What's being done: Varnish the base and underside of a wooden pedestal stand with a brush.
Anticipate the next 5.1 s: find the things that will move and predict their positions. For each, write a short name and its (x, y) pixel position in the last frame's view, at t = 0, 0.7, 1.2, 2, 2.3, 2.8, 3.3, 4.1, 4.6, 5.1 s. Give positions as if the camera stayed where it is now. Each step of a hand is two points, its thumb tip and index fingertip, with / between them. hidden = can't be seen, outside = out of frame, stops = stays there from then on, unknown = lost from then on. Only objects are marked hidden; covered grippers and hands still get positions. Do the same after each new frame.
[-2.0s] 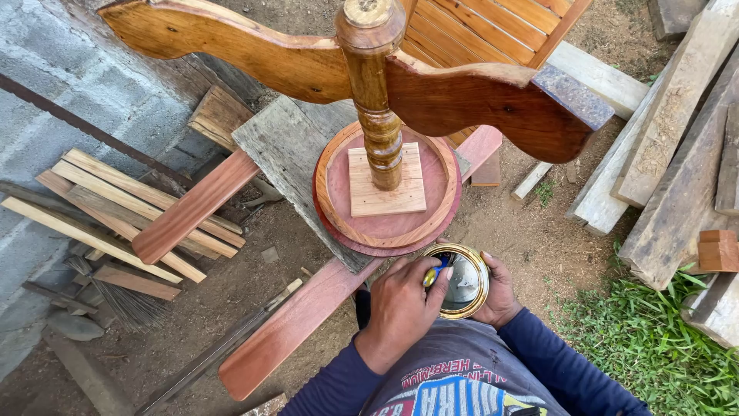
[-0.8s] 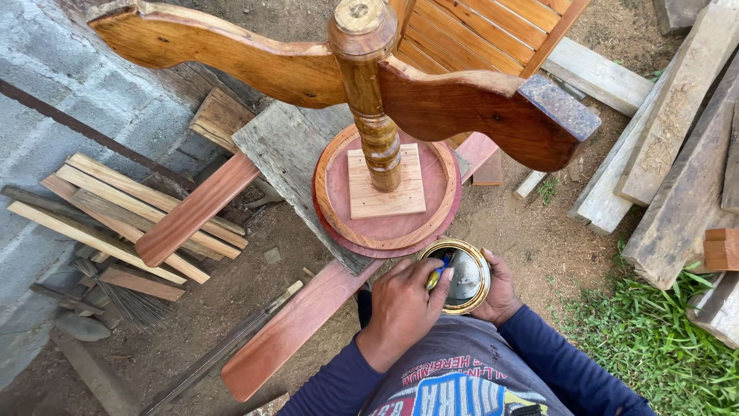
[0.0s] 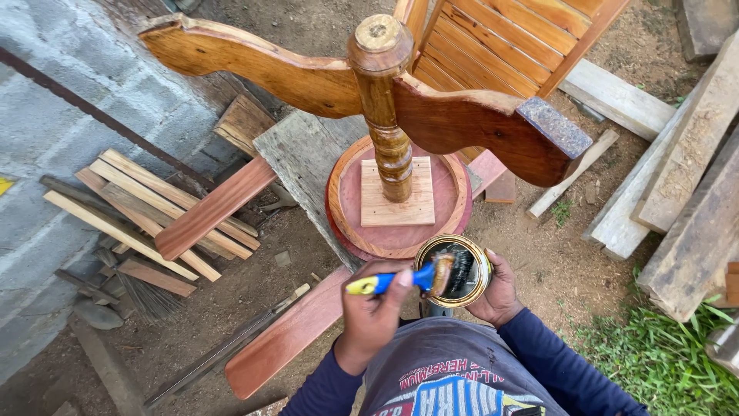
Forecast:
paintbrush with blue and yellow handle: (418, 278) (375, 264) (362, 265) (364, 250) (359, 244) (343, 240) (344, 237) (475, 234) (530, 194) (518, 144)
open green and yellow varnish can: (453, 272) (438, 254) (432, 247) (428, 253) (419, 255) (400, 253) (428, 252) (533, 232) (574, 183) (571, 141)
left hand: (406, 277)/(408, 271) (336, 264)/(347, 264) (334, 276)/(336, 264) (353, 242)/(353, 240) (342, 231)/(350, 235) (314, 219)/(323, 226) (309, 220)/(318, 227) (440, 229)/(450, 240) (484, 192)/(505, 204) (465, 146)/(498, 157)
right hand: (488, 251)/(454, 248) (472, 239)/(432, 235) (464, 232)/(430, 225) (472, 237)/(440, 223) (460, 237)/(428, 218) (431, 227)/(396, 217) (462, 233)/(427, 227) (572, 211)/(528, 212) (620, 160)/(567, 165) (610, 113)/(559, 126)

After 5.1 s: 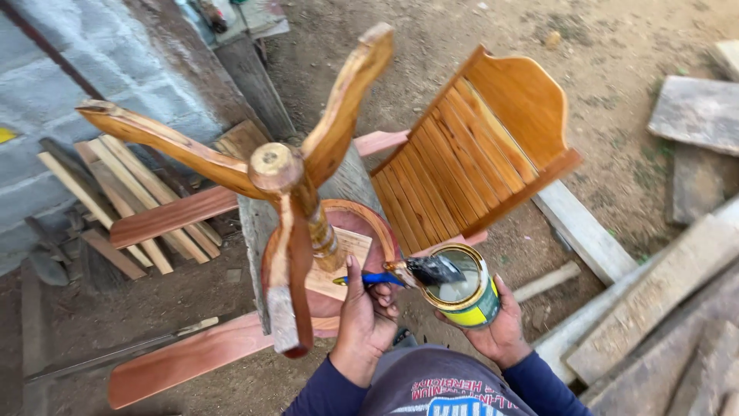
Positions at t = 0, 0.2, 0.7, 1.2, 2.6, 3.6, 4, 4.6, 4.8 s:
paintbrush with blue and yellow handle: (395, 277) (395, 272) (386, 246) (402, 220) (412, 127) (388, 160) (413, 129) (422, 103) (400, 125)
open green and yellow varnish can: (461, 287) (454, 274) (435, 235) (432, 197) (468, 174) (455, 186) (459, 191) (458, 194) (452, 190)
left hand: (347, 261)/(374, 282) (347, 253)/(370, 276) (342, 253)/(367, 261) (379, 242)/(388, 236) (432, 135)/(415, 134) (409, 162)/(393, 165) (433, 137)/(417, 134) (436, 121)/(422, 114) (416, 142)/(400, 139)
right hand: (499, 276)/(458, 268) (488, 262)/(453, 255) (459, 216)/(427, 223) (446, 171)/(421, 188) (479, 154)/(452, 182) (463, 163)/(440, 192) (465, 168)/(446, 191) (461, 169)/(441, 195) (457, 168)/(438, 196)

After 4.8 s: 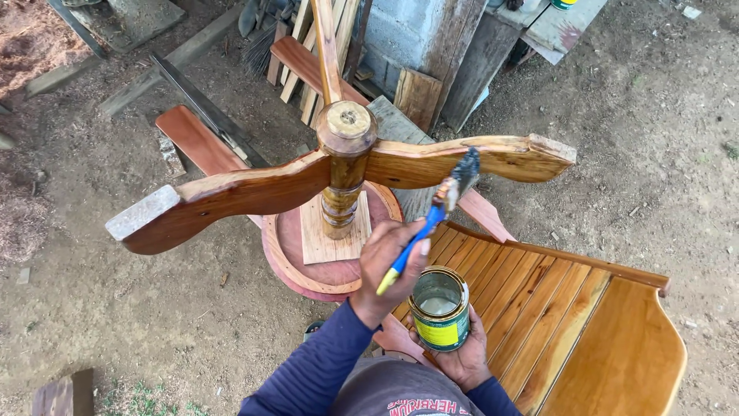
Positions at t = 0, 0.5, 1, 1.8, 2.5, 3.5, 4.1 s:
paintbrush with blue and yellow handle: (436, 214) (371, 218) (425, 224) (352, 225) (414, 240) (357, 228) (380, 222)
open green and yellow varnish can: (440, 309) (435, 307) (444, 310) (454, 317) (450, 326) stops
left hand: (427, 241)/(422, 222) (366, 243)/(360, 226) (415, 249)/(411, 231) (354, 247)/(345, 231) (414, 266)/(402, 249) (360, 250)/(353, 235) (388, 247)/(379, 236)
right hand: (469, 304)/(427, 296) (466, 301)/(424, 294) (471, 307)/(433, 296) (482, 315)/(439, 301) (476, 325)/(438, 310) (479, 330)/(438, 317) (479, 331)/(436, 318)

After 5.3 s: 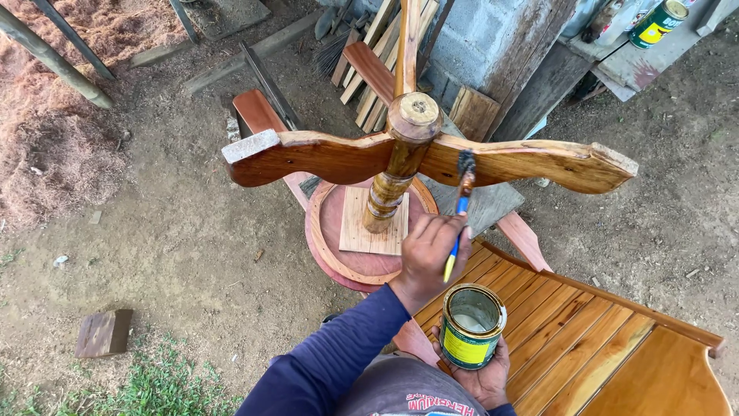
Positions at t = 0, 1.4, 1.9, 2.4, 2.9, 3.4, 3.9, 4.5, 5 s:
paintbrush with blue and yellow handle: (462, 207) (579, 238) (496, 179) (508, 182) (467, 179) (463, 208) (502, 216) (407, 207) (458, 226)
open green and yellow varnish can: (471, 327) (470, 336) (469, 309) (466, 307) (466, 306) (464, 314) (464, 323) stops
left hand: (466, 228)/(460, 219) (569, 273)/(577, 255) (482, 194)/(485, 186) (489, 195)/(491, 187) (457, 197)/(457, 187) (470, 232)/(468, 214) (496, 244)/(500, 228) (410, 228)/(410, 212) (456, 250)/(458, 233)
right hand: (497, 329)/(460, 311) (501, 331)/(468, 316) (499, 310)/(458, 296) (495, 308)/(454, 295) (496, 308)/(454, 295) (493, 314)/(457, 301) (492, 320)/(453, 309) stops

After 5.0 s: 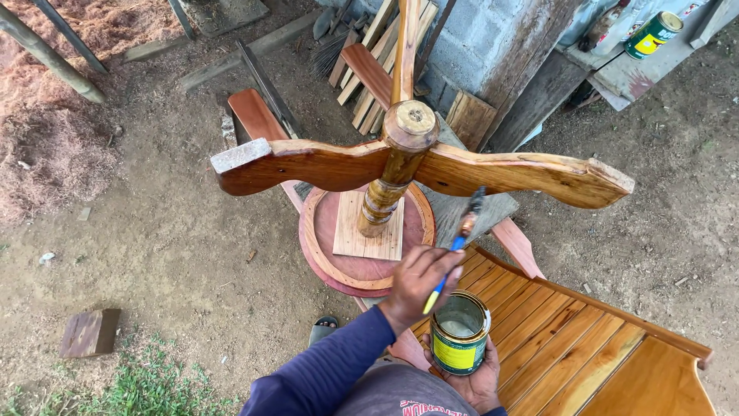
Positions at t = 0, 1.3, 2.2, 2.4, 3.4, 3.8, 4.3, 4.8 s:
paintbrush with blue and yellow handle: (458, 243) (434, 243) (443, 231) (435, 219) (398, 208) (393, 207) (395, 216) (408, 217)
left hand: (456, 266)/(458, 250) (442, 272)/(444, 255) (436, 256)/(438, 244) (421, 241)/(426, 224) (389, 230)/(391, 213) (386, 230)/(387, 213) (400, 235)/(398, 221) (415, 239)/(414, 225)

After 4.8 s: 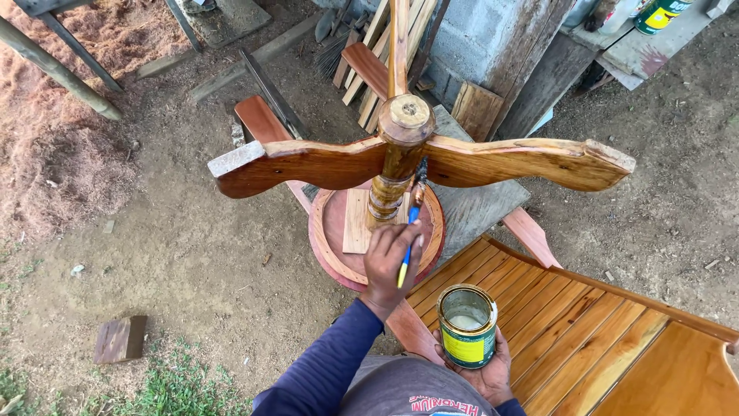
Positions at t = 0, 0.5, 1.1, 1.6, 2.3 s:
paintbrush with blue and yellow handle: (413, 216) (445, 215) (432, 209) (476, 222) (465, 206)
left hand: (422, 238)/(420, 224) (450, 239)/(448, 222) (443, 232)/(441, 217) (480, 249)/(481, 236) (478, 229)/(476, 216)

